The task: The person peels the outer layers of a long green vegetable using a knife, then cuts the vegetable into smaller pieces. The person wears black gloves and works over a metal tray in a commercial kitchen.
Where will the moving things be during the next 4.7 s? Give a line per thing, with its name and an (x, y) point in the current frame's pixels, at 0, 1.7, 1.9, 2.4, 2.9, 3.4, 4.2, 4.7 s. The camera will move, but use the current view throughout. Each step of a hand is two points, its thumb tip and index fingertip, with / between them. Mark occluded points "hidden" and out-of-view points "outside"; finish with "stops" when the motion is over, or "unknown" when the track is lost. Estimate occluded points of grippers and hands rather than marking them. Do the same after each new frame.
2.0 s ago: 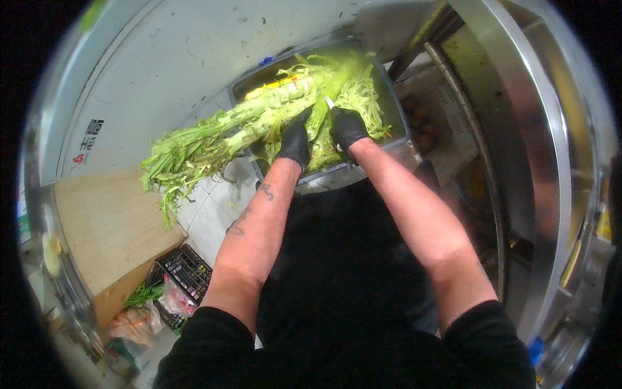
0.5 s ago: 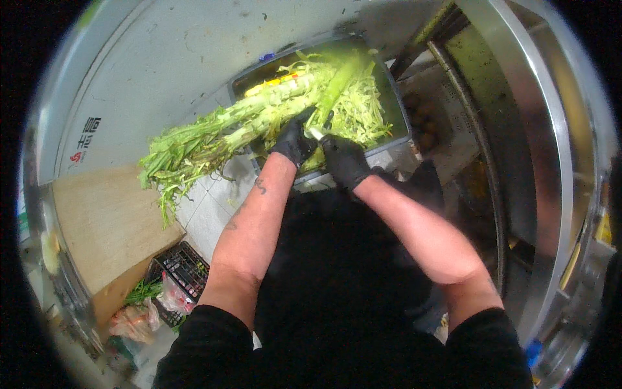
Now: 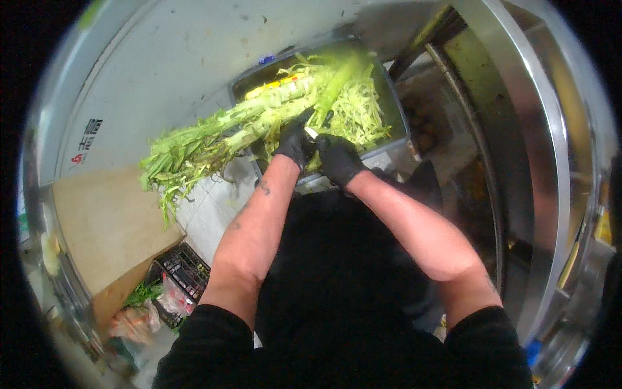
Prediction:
small knife: (312, 133) (321, 137) (322, 122) (325, 114) (314, 132) (339, 106) (349, 97) (330, 108)
right hand: (320, 152)/(320, 148) (322, 143)/(322, 145) (330, 132)/(329, 131) (330, 120)/(332, 124) (317, 145)/(318, 143) (329, 112)/(335, 99) (347, 105)/(348, 100) (326, 116)/(327, 121)

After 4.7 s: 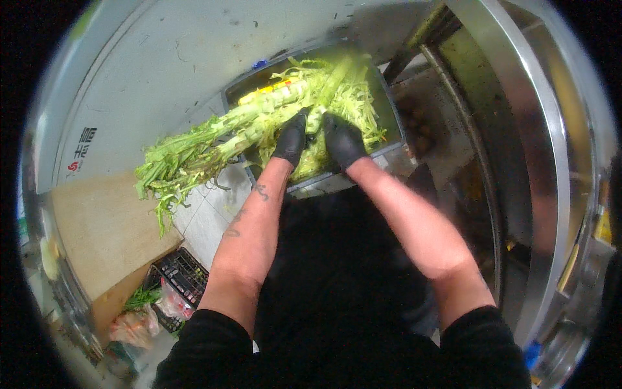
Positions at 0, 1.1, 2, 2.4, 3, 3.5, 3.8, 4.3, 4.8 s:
small knife: (324, 113) hidden hidden (317, 125) (312, 130) (308, 134) (337, 104) (324, 115) (311, 127)
right hand: (320, 121)/(322, 126) (314, 136)/(315, 136) (315, 136)/(319, 135) (320, 124)/(321, 128) (318, 124)/(318, 123) (311, 139)/(315, 135) (337, 108)/(338, 109) (320, 121)/(321, 125) (315, 127)/(318, 130)

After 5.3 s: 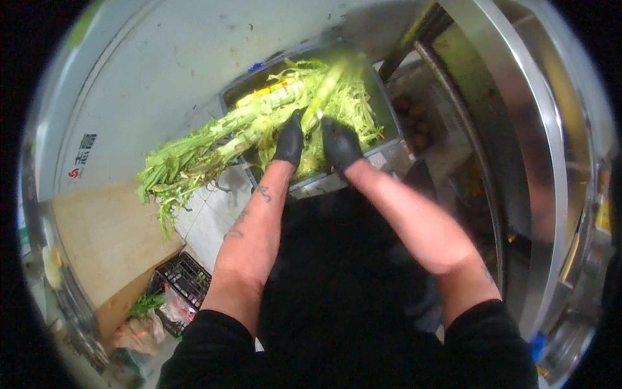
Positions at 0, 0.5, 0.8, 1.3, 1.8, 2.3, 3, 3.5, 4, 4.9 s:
green celtuce stalk: (323, 94) (324, 94) (321, 95) (323, 95) (323, 96) (323, 97) (319, 98) (316, 87) (318, 85) (314, 67)
small knife: (321, 116) (322, 105) (317, 118) (326, 109) (329, 101) (330, 96) (325, 97) (326, 96) (309, 118) (334, 71)
left hand: (298, 112)/(307, 109) (293, 108)/(307, 110) (292, 108)/(308, 112) (297, 110)/(307, 114) (301, 112)/(310, 116) (303, 111)/(311, 114) (295, 115)/(306, 120) (293, 114)/(302, 113) (291, 114)/(305, 110) (295, 114)/(298, 100)
right hand: (320, 120)/(320, 126) (319, 120)/(320, 122) (316, 123)/(317, 131) (326, 116)/(325, 120) (328, 106)/(327, 115) (325, 102)/(327, 108) (325, 108)/(322, 109) (330, 101)/(328, 102) (317, 126)/(318, 115) (320, 80)/(328, 62)

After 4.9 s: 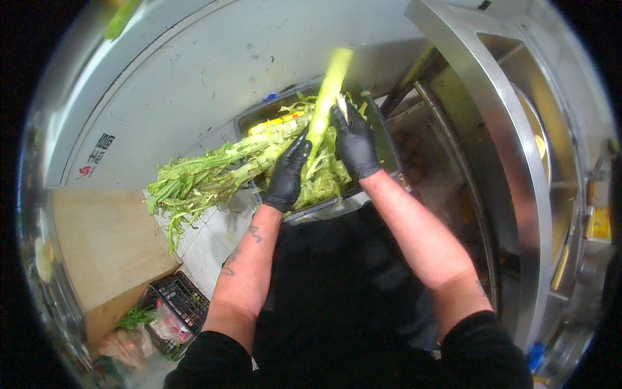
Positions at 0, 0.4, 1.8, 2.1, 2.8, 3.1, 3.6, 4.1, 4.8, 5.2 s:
green celtuce stalk: (326, 103) (317, 106) (305, 112) (309, 114) (335, 110) (322, 135) stops
small knife: (343, 108) (306, 144) (300, 151) (315, 138) (354, 106) (338, 127) (310, 175) (311, 177) (322, 171) (300, 185)
left hand: (307, 145)/(309, 133) (295, 142)/(298, 130) (282, 143)/(289, 134) (281, 141)/(290, 134) (294, 150)/(298, 134) (309, 143)/(314, 135) (309, 146)/(316, 142) (307, 147)/(314, 143) (312, 145)/(322, 145) (307, 145)/(319, 144)
right hand: (331, 115)/(338, 99) (318, 140)/(316, 138) (303, 158)/(306, 156) (314, 126)/(317, 127) (332, 111)/(335, 104) (324, 130)/(322, 136) (312, 187)/(311, 183) (312, 182)/(313, 184) (325, 185)/(324, 185) (307, 187)/(307, 188)

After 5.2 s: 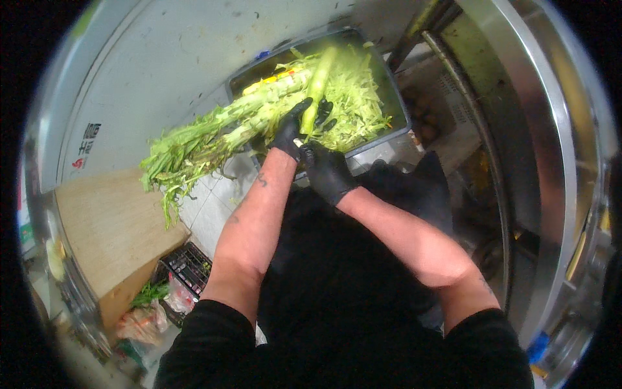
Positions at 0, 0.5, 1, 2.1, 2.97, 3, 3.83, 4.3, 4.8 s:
small knife: (299, 143) (325, 112) (322, 133) (314, 131) (313, 130) (315, 130) (322, 130) (324, 126) (318, 98)
right hand: (307, 145)/(308, 146) (324, 131)/(323, 124) (330, 143)/(331, 144) (321, 137)/(323, 139) (318, 137)/(318, 143) (317, 138)/(318, 144) (321, 142)/(321, 145) (328, 138)/(330, 140) (319, 102)/(318, 107)

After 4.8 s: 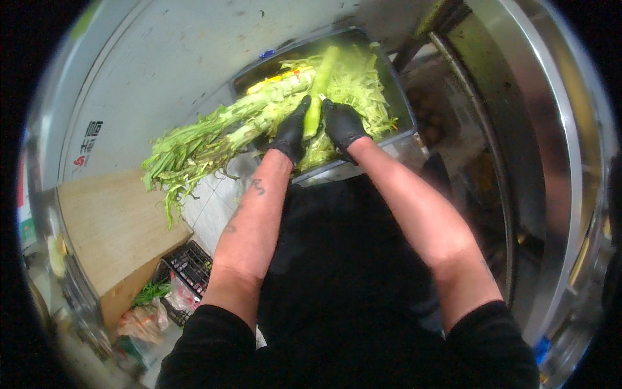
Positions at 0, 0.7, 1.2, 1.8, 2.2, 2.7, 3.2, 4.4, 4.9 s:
small knife: (323, 98) (321, 119) (326, 116) (310, 147) (331, 94) (324, 93) (306, 122) (321, 88) (330, 109)
left hand: (307, 99)/(316, 103) (314, 100)/(326, 101) (314, 100)/(325, 101) (310, 100)/(323, 100) (308, 114)/(314, 111) (300, 106)/(313, 111) (298, 108)/(307, 105) (296, 107)/(302, 101) (295, 102)/(305, 105)
right hand: (325, 103)/(323, 108) (326, 126)/(327, 131) (320, 133)/(323, 136) (316, 146)/(318, 147) (330, 99)/(332, 103) (319, 105)/(323, 111) (311, 123)/(314, 122) (315, 102)/(319, 107) (329, 112)/(336, 120)

